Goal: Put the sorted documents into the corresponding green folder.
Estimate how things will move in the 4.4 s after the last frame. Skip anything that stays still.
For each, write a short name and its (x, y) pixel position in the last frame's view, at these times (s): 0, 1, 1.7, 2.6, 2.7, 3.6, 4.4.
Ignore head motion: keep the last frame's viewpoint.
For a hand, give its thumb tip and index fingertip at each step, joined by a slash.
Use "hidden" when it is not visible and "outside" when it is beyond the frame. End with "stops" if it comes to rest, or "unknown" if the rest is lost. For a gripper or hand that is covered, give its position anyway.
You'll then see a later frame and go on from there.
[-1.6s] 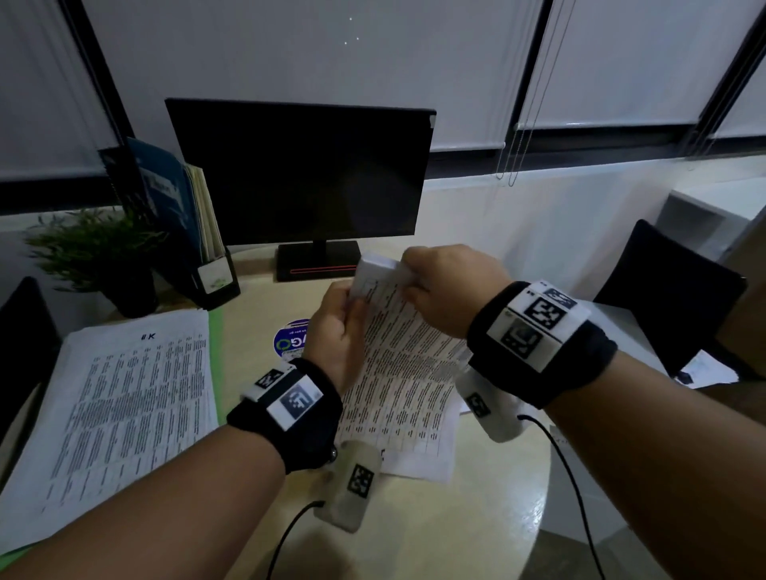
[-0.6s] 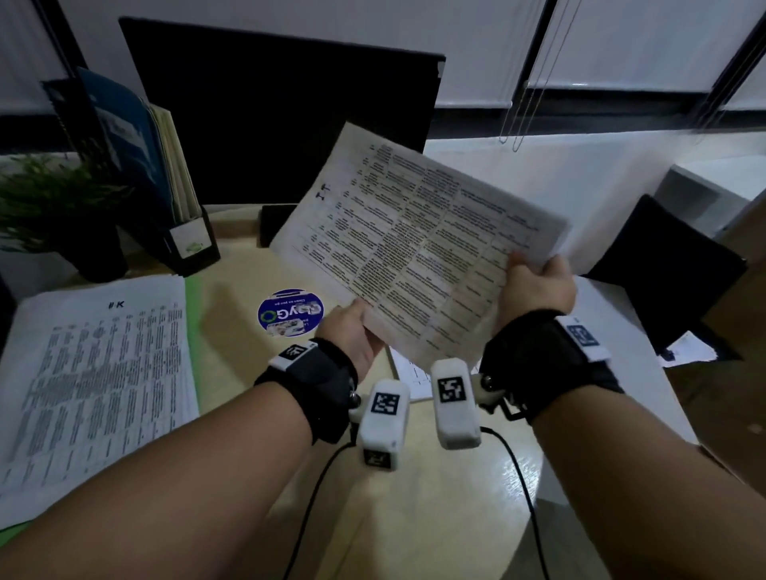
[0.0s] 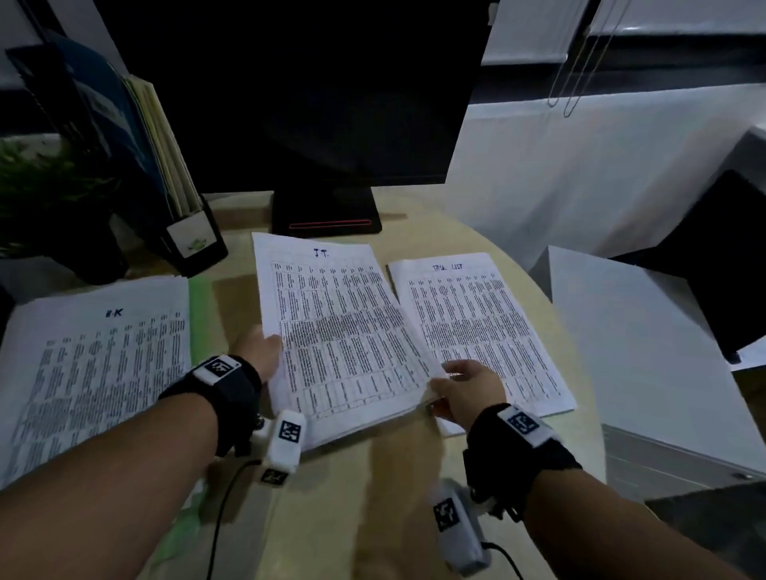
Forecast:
stack of printed papers marked IT: (341, 335) (368, 342) (334, 332) stops
stack of printed papers marked HR: (96, 377) (96, 377) (96, 377) (216, 422) (228, 430) (238, 426) (437, 335)
left hand: (274, 336)/(268, 336) (302, 345)/(294, 341) (213, 339)/(180, 342) (131, 428)/(76, 416) (137, 438)/(88, 418) (144, 421)/(102, 402) (264, 371)/(260, 338)
right hand: (430, 383)/(437, 374) (469, 404)/(458, 373) (475, 392)/(468, 367) (209, 422)/(252, 402) (224, 427)/(261, 415) (242, 420)/(258, 393) (456, 421)/(453, 392)

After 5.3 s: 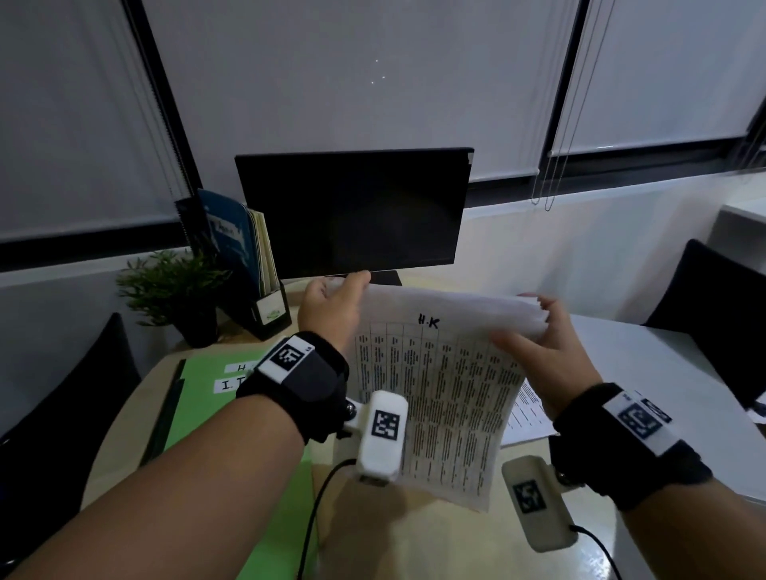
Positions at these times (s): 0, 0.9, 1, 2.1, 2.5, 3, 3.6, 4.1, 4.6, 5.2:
stack of printed papers marked HR: (437, 389) (465, 385) (479, 385) (472, 438) (452, 480) (460, 482) (460, 464) (433, 461) (460, 403) (496, 449)
left hand: (366, 260)/(352, 276) (393, 392)/(399, 373) (364, 404)/(364, 391) (389, 388)/(381, 386) (387, 407)/(374, 406) (379, 434)/(359, 432) (342, 442)/(332, 432) (358, 450)/(352, 422) (367, 392)/(379, 375) (402, 441)/(399, 433)
right hand: (489, 329)/(509, 301) (529, 306)/(525, 298) (565, 312)/(557, 295) (568, 403)/(571, 386) (547, 504)/(566, 478) (565, 489)/(568, 461) (558, 411)/(555, 410) (506, 446)/(532, 411) (561, 413)/(550, 396) (584, 449)/(599, 443)

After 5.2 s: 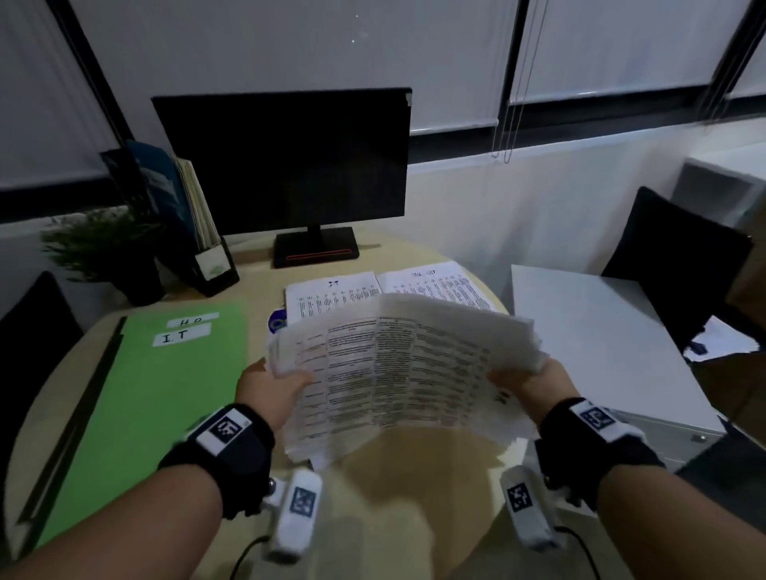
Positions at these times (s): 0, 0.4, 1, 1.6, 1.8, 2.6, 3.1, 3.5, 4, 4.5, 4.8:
stack of printed papers marked HR: (399, 371) (397, 359) (397, 354) (405, 354) (406, 363) (406, 308) (428, 327) (427, 319) (423, 311) (428, 318) (429, 319)
left hand: (315, 370)/(312, 363) (318, 368)/(311, 356) (286, 295)/(302, 320) (322, 350)/(317, 332) (328, 355)/(328, 338) (335, 286)/(329, 265) (366, 300)/(354, 275) (370, 286)/(362, 265) (351, 211)/(360, 221) (359, 206)/(357, 228) (356, 207)/(355, 228)
right hand: (489, 371)/(500, 363) (475, 356)/(486, 341) (487, 307)/(486, 305) (486, 324)/(526, 295) (478, 322)/(555, 256) (464, 286)/(466, 268) (481, 312)/(510, 289) (489, 292)/(511, 275) (505, 238)/(508, 247) (516, 223)/(510, 247) (515, 215)/(504, 243)

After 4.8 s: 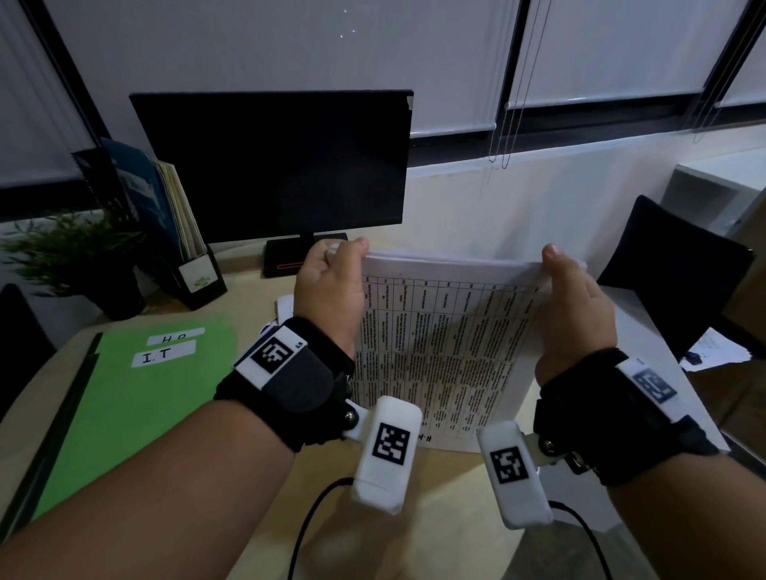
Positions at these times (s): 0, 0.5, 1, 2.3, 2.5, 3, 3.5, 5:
stack of printed papers marked HR: (443, 353) (437, 345) (438, 345) (402, 350) (404, 363) (374, 363) stops
green folder labeled H.R.: (175, 331) (175, 331) (175, 331) (175, 331) (175, 331) (175, 331) (175, 331) (157, 340)
green folder labeled I.T: (138, 413) (138, 413) (138, 413) (138, 413) (138, 413) (138, 413) (150, 448) (282, 381)
left hand: (366, 234)/(364, 256) (350, 275)/(354, 264) (355, 272)/(355, 256) (353, 366)/(348, 365) (354, 412)/(350, 390) (194, 398)/(184, 383) (120, 448)/(73, 436) (60, 350)/(57, 328)
right hand: (542, 243)/(528, 273) (541, 236)/(522, 267) (497, 376)/(492, 356) (462, 394)/(458, 382) (475, 403)/(473, 398) (408, 371)/(433, 358) (201, 443)/(265, 415) (333, 368)/(353, 351)

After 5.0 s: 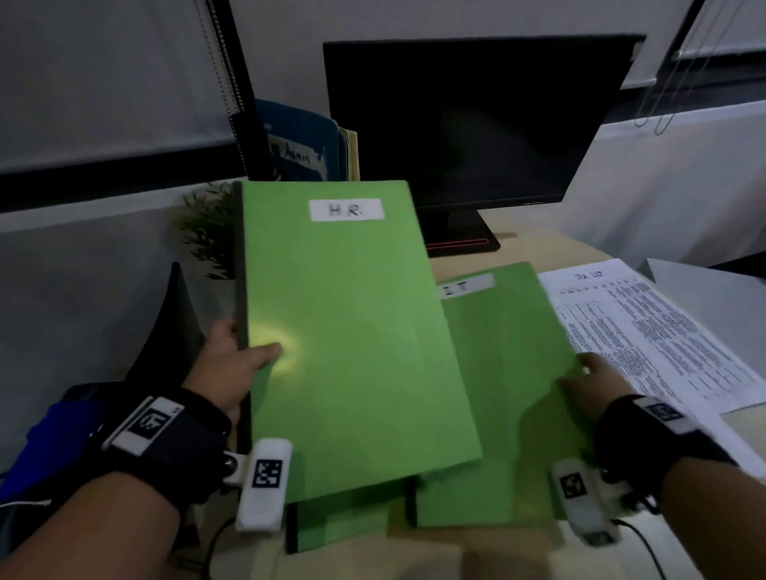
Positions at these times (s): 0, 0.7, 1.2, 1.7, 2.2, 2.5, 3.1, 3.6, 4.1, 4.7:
stack of printed papers marked HR: (652, 389) (652, 389) (652, 389) (650, 388) (632, 375) (615, 375) (656, 379) (635, 378) (638, 379) (700, 368)
green folder labeled H.R.: (349, 335) (399, 431) (469, 437) (489, 409) stops
green folder labeled I.T: (509, 395) (325, 405) stops
left hand: (278, 348)/(266, 322) (337, 432)/(304, 407) (444, 437)/(427, 382) (627, 444)/(625, 396) (653, 468)/(636, 437) (649, 457)/(637, 438) (567, 376)/(530, 373) (570, 391)/(559, 401) (560, 396)/(543, 404) (588, 360)/(586, 298)
right hand: (561, 381)/(571, 361) (469, 435)/(481, 411) (546, 430)/(544, 407) (708, 424)/(708, 416) outside outside (747, 412)/(733, 406) (679, 424)/(695, 438) (691, 406)/(682, 409) (762, 383)/(734, 364)

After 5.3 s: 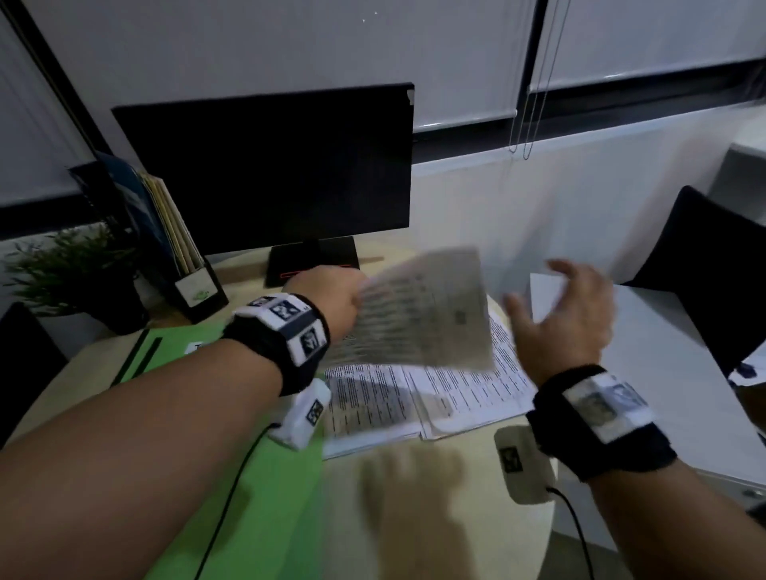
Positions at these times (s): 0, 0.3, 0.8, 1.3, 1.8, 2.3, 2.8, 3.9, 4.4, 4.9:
stack of printed papers marked HR: (413, 317) (396, 254) (415, 370) (440, 374) (431, 380) (424, 396) (433, 382) (248, 409) (213, 457) (221, 453)
green folder labeled H.R.: (257, 490) (257, 490) (257, 490) (232, 414) (208, 424) (214, 453) (182, 469) outside outside outside
left hand: (361, 295)/(367, 299) (345, 256)/(340, 261) (344, 352)/(325, 358) (334, 462)/(289, 430) (318, 450)/(282, 423) (339, 478)/(295, 465) (293, 428)/(285, 406) (33, 363)/(52, 342) (44, 386)/(69, 349) (45, 386)/(73, 348)
right hand: (508, 298)/(546, 265) (450, 341)/(486, 333) (471, 370)/(464, 353) (489, 367)/(487, 353) (479, 376)/(478, 366) (479, 392)/(476, 382) (480, 371)/(478, 360) (284, 398)/(296, 392) (252, 425)/(266, 423) (263, 418)/(275, 407)

